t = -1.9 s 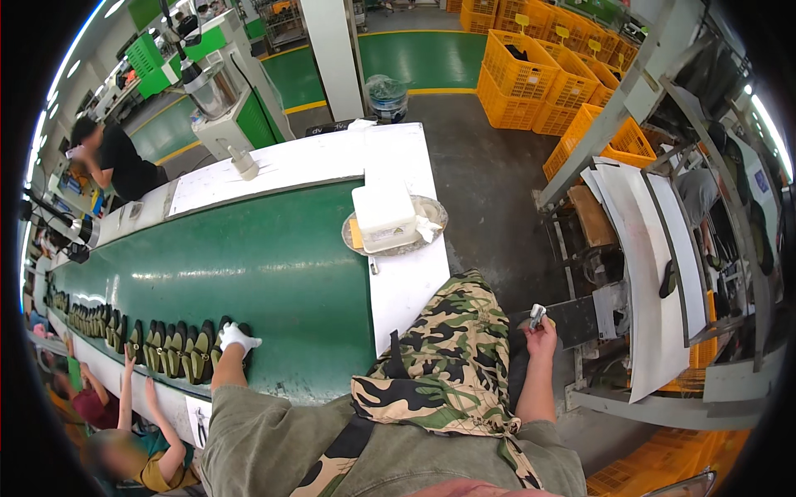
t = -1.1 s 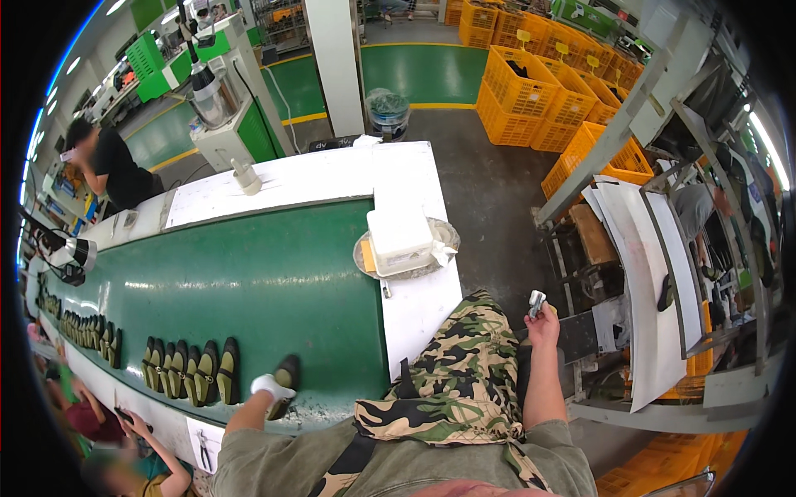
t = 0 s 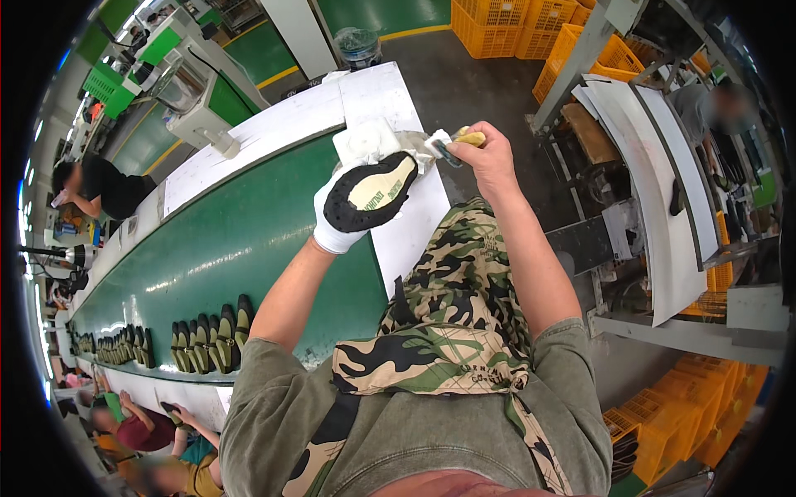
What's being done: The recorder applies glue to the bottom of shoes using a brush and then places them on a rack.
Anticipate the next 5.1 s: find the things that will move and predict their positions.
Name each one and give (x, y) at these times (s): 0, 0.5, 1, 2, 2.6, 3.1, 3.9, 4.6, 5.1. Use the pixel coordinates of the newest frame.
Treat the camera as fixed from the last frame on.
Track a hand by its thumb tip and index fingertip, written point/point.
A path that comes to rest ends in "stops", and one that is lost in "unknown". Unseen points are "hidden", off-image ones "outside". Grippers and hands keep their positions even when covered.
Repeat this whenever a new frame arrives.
glue brush with yellow handle: (453, 143) (440, 144) (424, 168) (440, 120) (446, 116) (447, 131) (478, 234) (518, 199) (547, 239)
green and black shoe: (372, 191) (388, 201) (394, 196) (413, 194) (403, 208) (408, 218) (426, 202) (473, 188) (659, 118)
left hand: (392, 203)/(384, 171) (384, 193)/(394, 171) (393, 182)/(394, 159) (418, 229)/(423, 176) (393, 209)/(428, 173) (396, 192)/(431, 173) (412, 170)/(442, 170) (469, 160)/(481, 164) (668, 116)/(656, 95)
right hand: (451, 144)/(463, 139) (433, 147)/(447, 142) (419, 168)/(435, 159) (435, 118)/(448, 114) (442, 121)/(462, 119) (440, 138)/(459, 134) (473, 250)/(489, 232) (512, 205)/(525, 202) (546, 237)/(552, 242)

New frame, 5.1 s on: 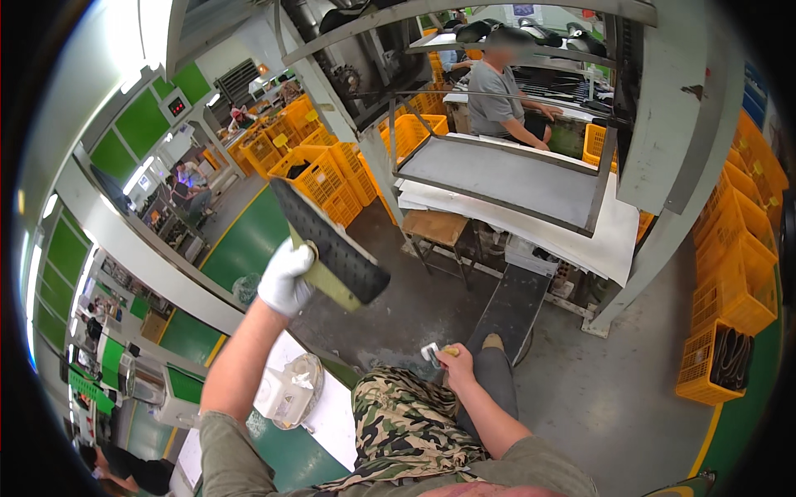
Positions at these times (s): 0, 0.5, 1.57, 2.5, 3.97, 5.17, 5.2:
glue brush with yellow handle: (439, 353) (437, 356) (448, 356) (452, 342) (310, 380) (275, 407) (274, 407)
green and black shoe: outside outside outside outside (263, 428) (278, 431) (277, 430)
left hand: (311, 250)/(326, 222) outside (472, 241)/(486, 205) outside (309, 427)/(281, 408) (318, 424)/(294, 404) (320, 425)/(295, 404)
right hand: (436, 352)/(445, 350) (434, 356)/(440, 354) (448, 352)/(452, 352) (456, 337)/(454, 337) (306, 381)/(314, 376) (271, 409)/(277, 403) (270, 410)/(275, 403)

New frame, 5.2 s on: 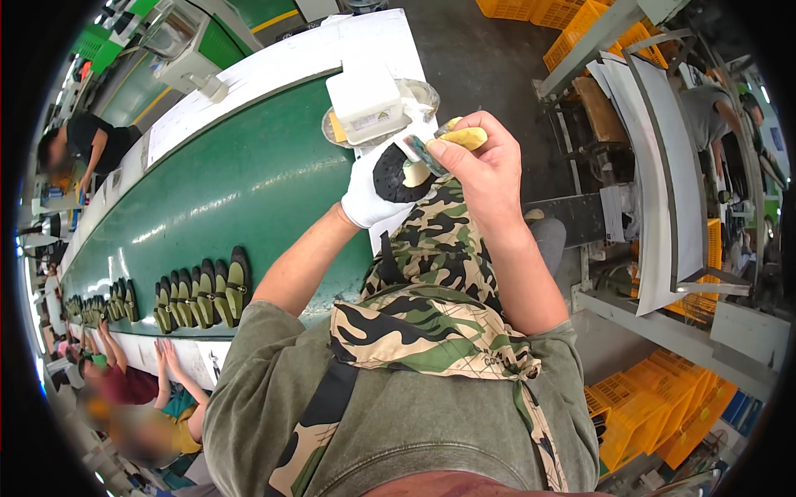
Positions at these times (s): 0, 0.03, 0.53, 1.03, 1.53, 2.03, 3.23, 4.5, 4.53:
glue brush with yellow handle: (442, 143) (442, 142) (461, 106) (458, 115) (458, 106) (467, 180) (541, 192) (533, 194) (533, 194)
green and black shoe: (402, 173) (403, 171) (419, 173) (417, 181) (417, 175) (430, 165) (603, 124) (664, 80) (663, 78)
left hand: (423, 184)/(422, 143) (425, 187)/(424, 143) (421, 209)/(433, 152) (411, 189)/(435, 152) (402, 168)/(434, 149) (418, 151)/(437, 138) (598, 99)/(593, 103) (678, 72)/(665, 64) (676, 70)/(663, 62)
right hand: (434, 142)/(448, 139) (434, 142)/(448, 139) (452, 111)/(471, 111) (453, 123)/(473, 120) (452, 113)/(473, 112) (463, 187)/(484, 183) (538, 192)/(543, 194) (533, 192)/(534, 195) (533, 192)/(534, 195)

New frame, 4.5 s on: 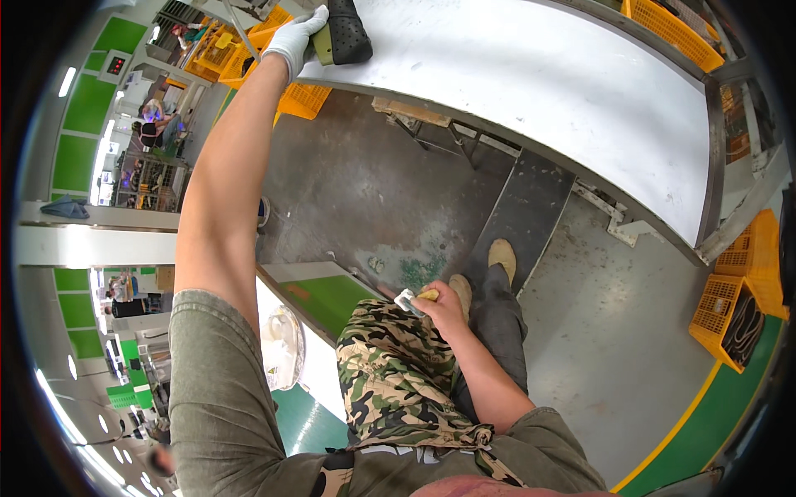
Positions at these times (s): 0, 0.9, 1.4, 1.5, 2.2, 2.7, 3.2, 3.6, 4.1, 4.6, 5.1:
glue brush with yellow handle: (415, 299) (449, 270) (343, 290) (311, 303) (291, 313) (294, 310) (281, 326) (244, 395) (235, 405) (245, 399) (234, 432)
green and black shoe: (342, 30) (187, 148) stops
green and black shoe: (305, 486) (305, 486) (341, 472) (342, 470) (362, 457) (334, 451) (238, 449) (216, 478) (215, 488) (227, 477) (232, 466)
left hand: (327, 7)/(327, 15) (289, 420)/(278, 414) (352, 467)/(346, 471) (358, 466)/(349, 471) (379, 467)/(363, 460) (345, 444)/(354, 446) (278, 425)/(265, 416) (256, 427)/(238, 415) (250, 434)/(237, 415) (270, 424)/(247, 414) (282, 426)/(257, 408)
right hand: (412, 299)/(419, 296) (453, 262)/(454, 262) (342, 293)/(344, 285) (309, 304)/(311, 297) (295, 310)/(293, 310) (296, 310)/(296, 304) (279, 326)/(280, 320) (244, 396)/(240, 388) (234, 408)/(233, 400) (243, 401)/(241, 393) (233, 434)/(229, 425)

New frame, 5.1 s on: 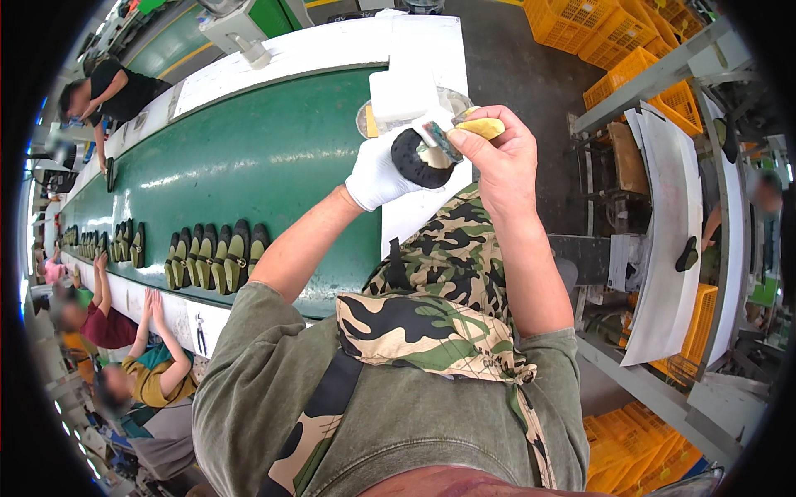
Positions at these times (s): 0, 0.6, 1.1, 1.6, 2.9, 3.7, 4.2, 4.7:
glue brush with yellow handle: (458, 133) (476, 98) (480, 101) (480, 124) (566, 219) (562, 223) (563, 232) (572, 230)
green and black shoe: (423, 158) (426, 165) (417, 169) (430, 176) (675, 134) (744, 184) hidden hidden
left hand: (442, 181)/(436, 135) (418, 202)/(446, 147) (399, 168)/(450, 143) (419, 159)/(456, 152) (693, 106)/(687, 105) (762, 183)/(759, 178) (441, 133)/(442, 107) (275, 260)/(254, 251)
right hand: (454, 131)/(464, 121) (475, 96)/(488, 86) (478, 101)/(494, 93) (476, 130)/(492, 123) (566, 221)/(571, 220) (563, 224)/(566, 225) (568, 234)/(565, 232) (581, 232)/(576, 230)

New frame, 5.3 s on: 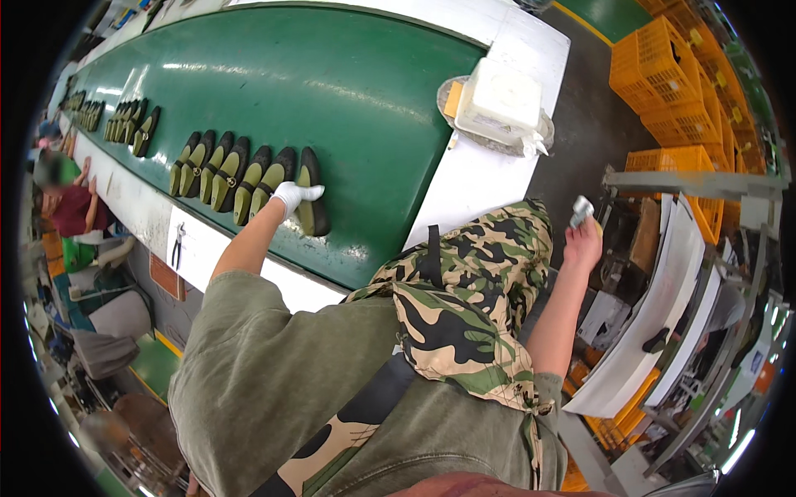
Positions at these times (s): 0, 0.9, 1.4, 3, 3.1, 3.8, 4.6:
glue brush with yellow handle: (583, 214) (549, 175) (591, 162) (597, 270) (596, 281) (568, 276) (569, 285)
green and black shoe: (311, 193) (537, 203) (560, 210) (635, 262) (650, 277) hidden hidden
left hand: (321, 189)/(311, 187) (498, 194)/(522, 158) (511, 223)/(522, 175) (606, 200)/(604, 186) (616, 213)/(617, 183) unknown
right hand: (590, 216)/(587, 214) (547, 170)/(554, 161) (590, 156)/(597, 155) (597, 271)/(607, 274) (588, 286)/(601, 287) (569, 278)/(569, 281) (571, 288)/(571, 288)

